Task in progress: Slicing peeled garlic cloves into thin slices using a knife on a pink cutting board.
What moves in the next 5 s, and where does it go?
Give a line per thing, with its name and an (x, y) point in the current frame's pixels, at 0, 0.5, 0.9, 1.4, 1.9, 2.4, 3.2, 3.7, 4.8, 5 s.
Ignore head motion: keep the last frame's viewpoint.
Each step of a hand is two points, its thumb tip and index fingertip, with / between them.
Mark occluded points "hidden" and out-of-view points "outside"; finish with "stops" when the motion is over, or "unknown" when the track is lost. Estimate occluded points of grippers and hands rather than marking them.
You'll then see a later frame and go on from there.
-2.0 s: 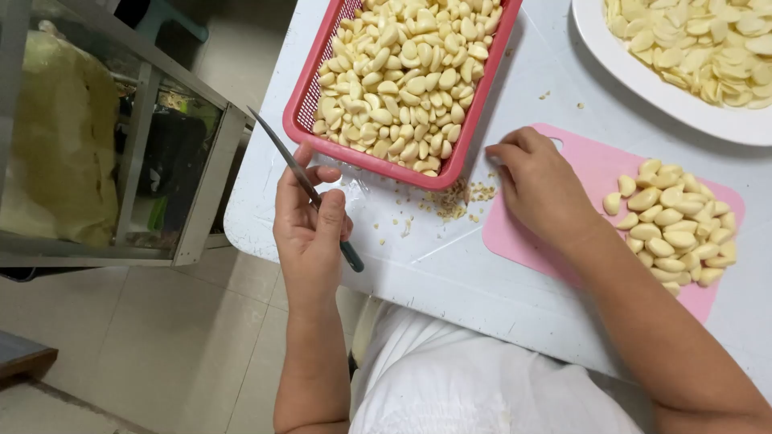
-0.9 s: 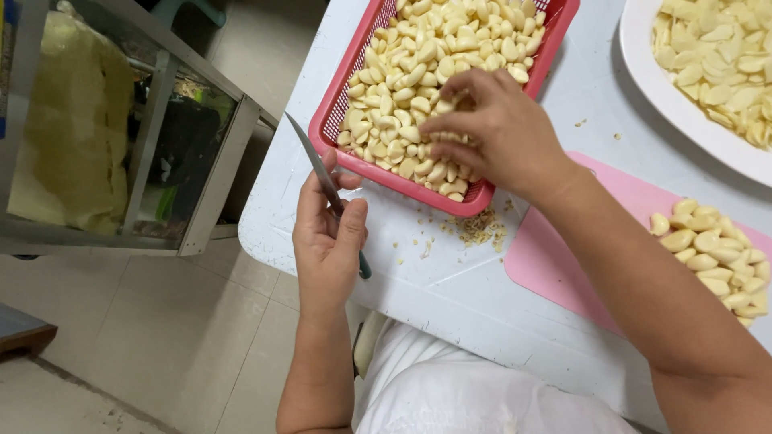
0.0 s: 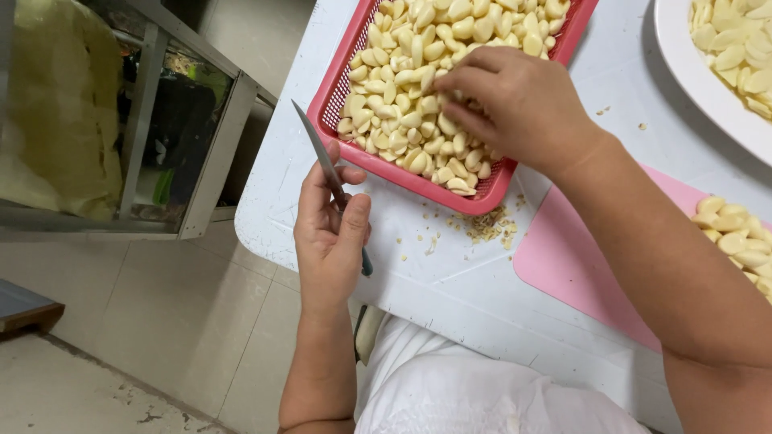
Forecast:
knife with dark green handle: (334, 186) (337, 187) (342, 189) (336, 187) (340, 187) (351, 184) (438, 217) (515, 22) (763, 253) (721, 209)
left hand: (360, 197)/(335, 146) (365, 200)/(340, 150) (366, 199)/(343, 148) (361, 196)/(339, 147) (365, 199)/(341, 149) (376, 195)/(354, 147) (452, 239)/(453, 206) (480, 72)/(506, 21) (760, 277)/(754, 267) (719, 244)/(728, 216)
right hand: (445, 99)/(440, 88) (466, 80)/(463, 57) (434, 135)/(398, 94) (466, 94)/(455, 63) (449, 66)/outside (405, 96)/(424, 22) outside unknown

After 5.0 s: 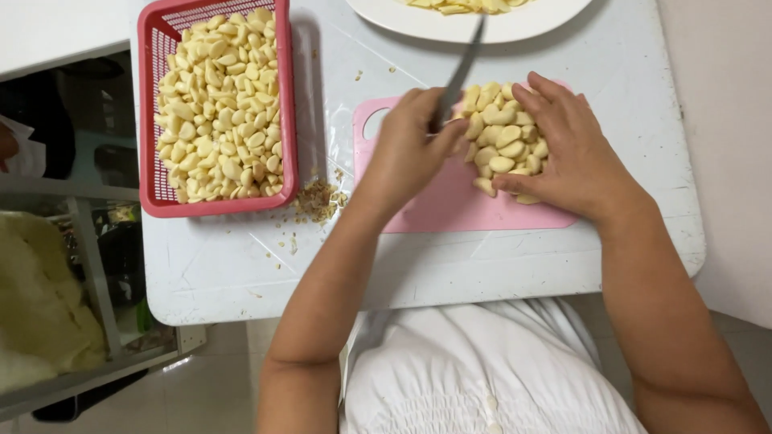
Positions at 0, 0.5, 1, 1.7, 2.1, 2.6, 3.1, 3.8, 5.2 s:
knife with dark green handle: (449, 99) (411, 214) (410, 233) (412, 224) (391, 243) (338, 250) (342, 268) (406, 213) (407, 194)
peeled garlic clove: (485, 186) (485, 186) (485, 186) (485, 186) (485, 186) (485, 186) (485, 186) (437, 205) (422, 175)
left hand: (464, 124)/(464, 100) (401, 249)/(406, 204) (376, 264)/(395, 231) (380, 263)/(395, 219) (361, 281)/(374, 239) (325, 278)/(334, 245) (328, 292)/(339, 251) (392, 249)/(398, 219) (391, 238)/(403, 209)
right hand: (498, 187)/(517, 89) (508, 217)/(534, 114) (509, 216)/(538, 114) (510, 213)/(539, 112) (509, 214)/(545, 110) (516, 200)/(549, 105) (499, 190)/(493, 184) (443, 203)/(434, 202) (424, 181)/(427, 174)

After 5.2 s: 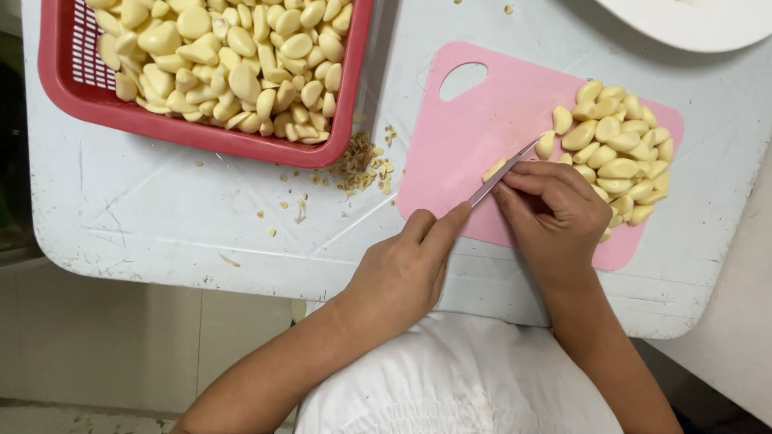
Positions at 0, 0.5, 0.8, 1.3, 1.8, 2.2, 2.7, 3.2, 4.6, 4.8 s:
knife with dark green handle: (479, 194) (475, 197) (476, 195) (476, 194) (482, 189) (492, 177) (471, 196) (466, 193) (484, 183) (484, 182)
left hand: (443, 243)/(464, 209) (438, 245)/(459, 214) (438, 245)/(460, 214) (436, 243)/(459, 214) (444, 239)/(462, 210) (452, 229)/(471, 199) (437, 241)/(455, 211) (430, 242)/(449, 210) (449, 233)/(465, 204) (450, 231)/(466, 202)

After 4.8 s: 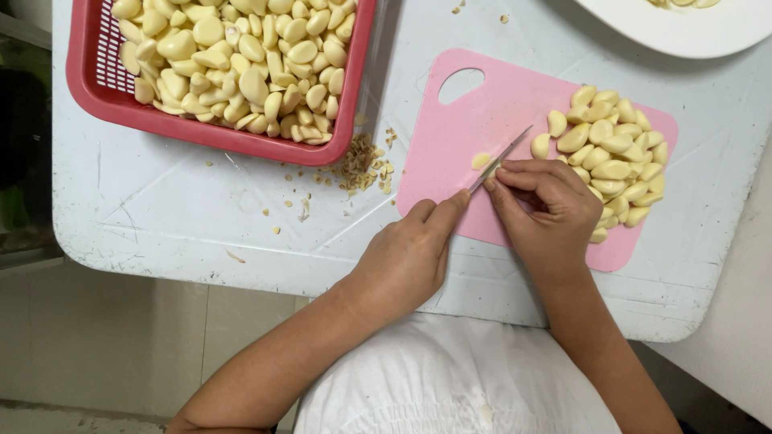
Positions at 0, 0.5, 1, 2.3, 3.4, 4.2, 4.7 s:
knife with dark green handle: (478, 183) (467, 193) (469, 197) (485, 177) (468, 199) (479, 185) (485, 177)
left hand: (445, 230)/(461, 204) (434, 233)/(451, 207) (432, 241)/(450, 217) (448, 222)/(468, 193) (431, 238)/(449, 216) (441, 227)/(461, 202) (448, 223)/(468, 195)

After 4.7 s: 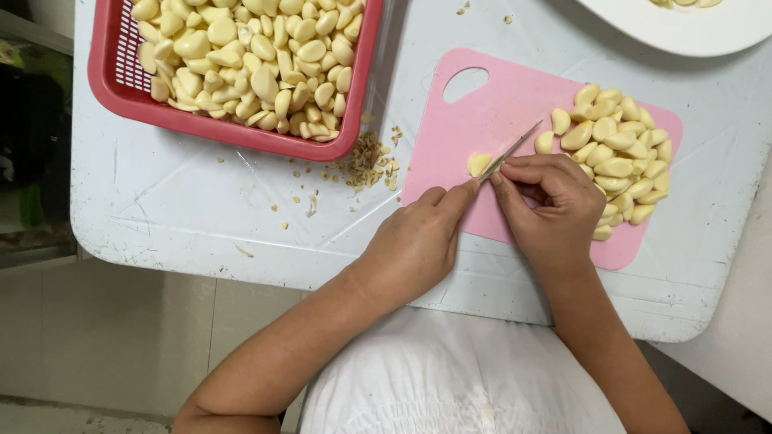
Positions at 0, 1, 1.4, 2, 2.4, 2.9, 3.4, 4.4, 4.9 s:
knife with dark green handle: (489, 172) (471, 196) (475, 190) (485, 179) (484, 178) (469, 193) (472, 194) (485, 178) (465, 194)
left hand: (451, 218)/(471, 190) (434, 237)/(453, 214) (438, 229)/(456, 208) (451, 219)/(468, 196) (448, 225)/(468, 197) (435, 231)/(454, 208) (437, 230)/(456, 207) (452, 215)/(469, 193) (434, 232)/(450, 211)

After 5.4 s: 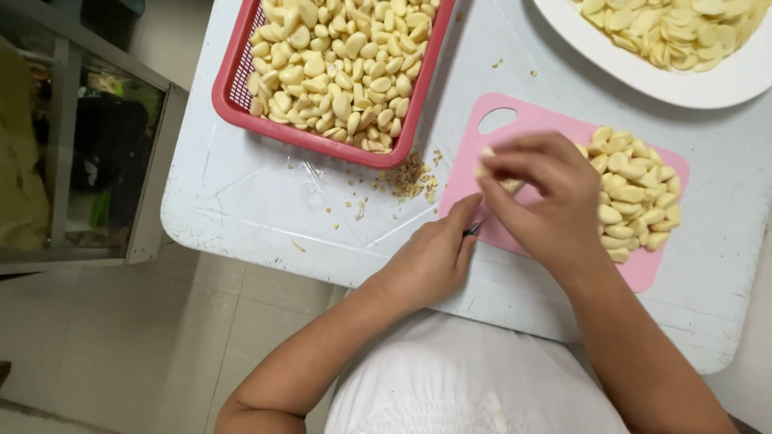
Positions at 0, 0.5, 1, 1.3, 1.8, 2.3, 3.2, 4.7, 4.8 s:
knife with dark green handle: (481, 221) (484, 214) (473, 211) (419, 194) (390, 209) (424, 192) (495, 213) (504, 209) (502, 210)
peeled garlic clove: (566, 171) (566, 171) (566, 171) (566, 171) (566, 171) (566, 171) (532, 193) (526, 193) (526, 194)
left hand: (470, 237)/(481, 200) (462, 244)/(473, 202) (443, 248)/(452, 202) (399, 239)/(392, 190) (373, 249)/(367, 200) (406, 238)/(393, 183) (473, 237)/(484, 201) (472, 240)/(485, 225) (471, 240)/(485, 226)
right hand: (482, 171)/(489, 153) (568, 149)/(559, 128) (546, 148)/(537, 133) (462, 131)/(443, 120) (442, 146)/(440, 136) (446, 191)/(432, 181) (540, 197)/(538, 191) (527, 197)/(533, 193) (527, 197)/(534, 193)

